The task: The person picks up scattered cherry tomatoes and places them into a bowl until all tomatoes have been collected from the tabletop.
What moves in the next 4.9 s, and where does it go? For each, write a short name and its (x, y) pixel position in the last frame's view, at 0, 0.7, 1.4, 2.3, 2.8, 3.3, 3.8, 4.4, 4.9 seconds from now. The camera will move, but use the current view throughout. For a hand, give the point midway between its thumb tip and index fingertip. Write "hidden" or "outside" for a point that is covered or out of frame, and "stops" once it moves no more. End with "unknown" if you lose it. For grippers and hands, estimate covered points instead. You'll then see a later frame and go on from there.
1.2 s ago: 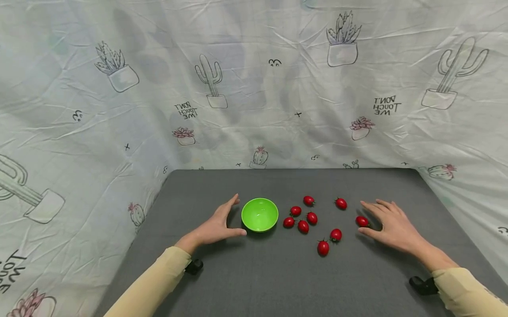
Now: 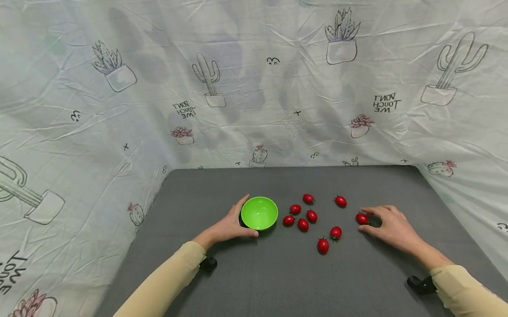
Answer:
red cherry tomato: (362, 218) (361, 214) (359, 207) (310, 189) (288, 189) (273, 196) (265, 198) (259, 206) (259, 213)
right hand: (360, 220) (360, 216) (358, 210) (308, 191) (286, 190) (270, 198) (262, 200) (257, 208) (257, 210)

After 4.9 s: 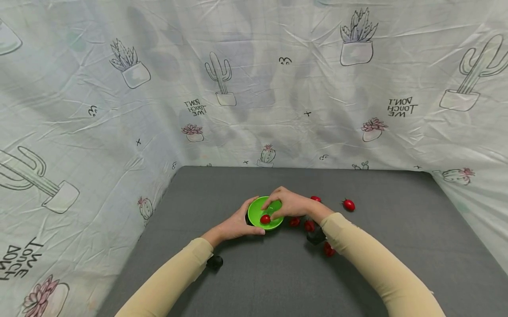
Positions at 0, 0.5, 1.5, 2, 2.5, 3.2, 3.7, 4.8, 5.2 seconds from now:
right hand: (264, 216) (268, 209) (311, 196) (337, 191) (349, 196) (348, 201) stops

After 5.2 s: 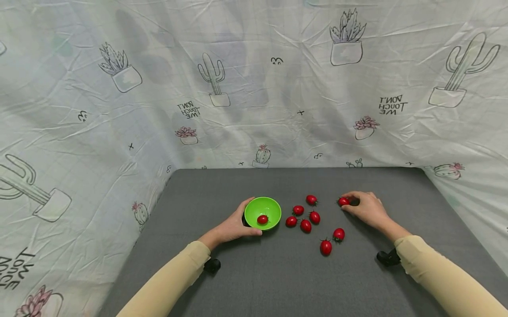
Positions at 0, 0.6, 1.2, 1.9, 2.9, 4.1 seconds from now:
red cherry tomato: (344, 203) (345, 200) (339, 191) (324, 176) (289, 178) (267, 191)
right hand: (342, 203) (343, 201) (338, 192) (320, 177) (286, 178) (264, 192)

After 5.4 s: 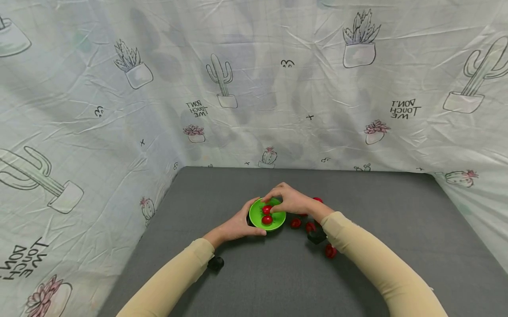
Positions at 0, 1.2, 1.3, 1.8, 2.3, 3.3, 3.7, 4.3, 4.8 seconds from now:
right hand: (264, 208) (287, 198) (290, 197) (306, 193) (321, 198) (341, 221) (344, 231) (343, 238) (343, 240)

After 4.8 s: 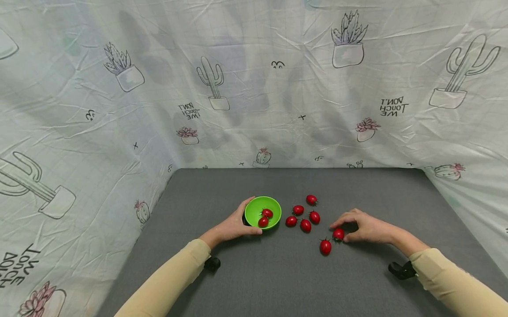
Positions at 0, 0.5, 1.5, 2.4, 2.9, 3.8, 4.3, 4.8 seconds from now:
red cherry tomato: (338, 234) (338, 234) (337, 229) (323, 202) (307, 195) (279, 189) (268, 190) (261, 195)
right hand: (337, 236) (337, 236) (336, 231) (321, 204) (305, 197) (276, 191) (264, 193) (258, 198)

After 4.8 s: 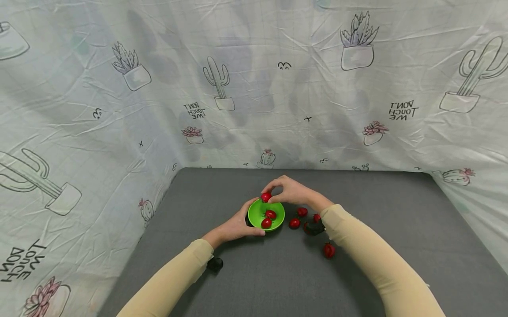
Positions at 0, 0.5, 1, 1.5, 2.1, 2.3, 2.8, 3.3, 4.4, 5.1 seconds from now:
red cherry tomato: (266, 196) (263, 203) (262, 205) (263, 213) stops
right hand: (263, 199) (260, 205) (259, 207) (262, 203) (278, 200) (284, 199) (302, 202) (319, 210) (327, 231) (327, 244)

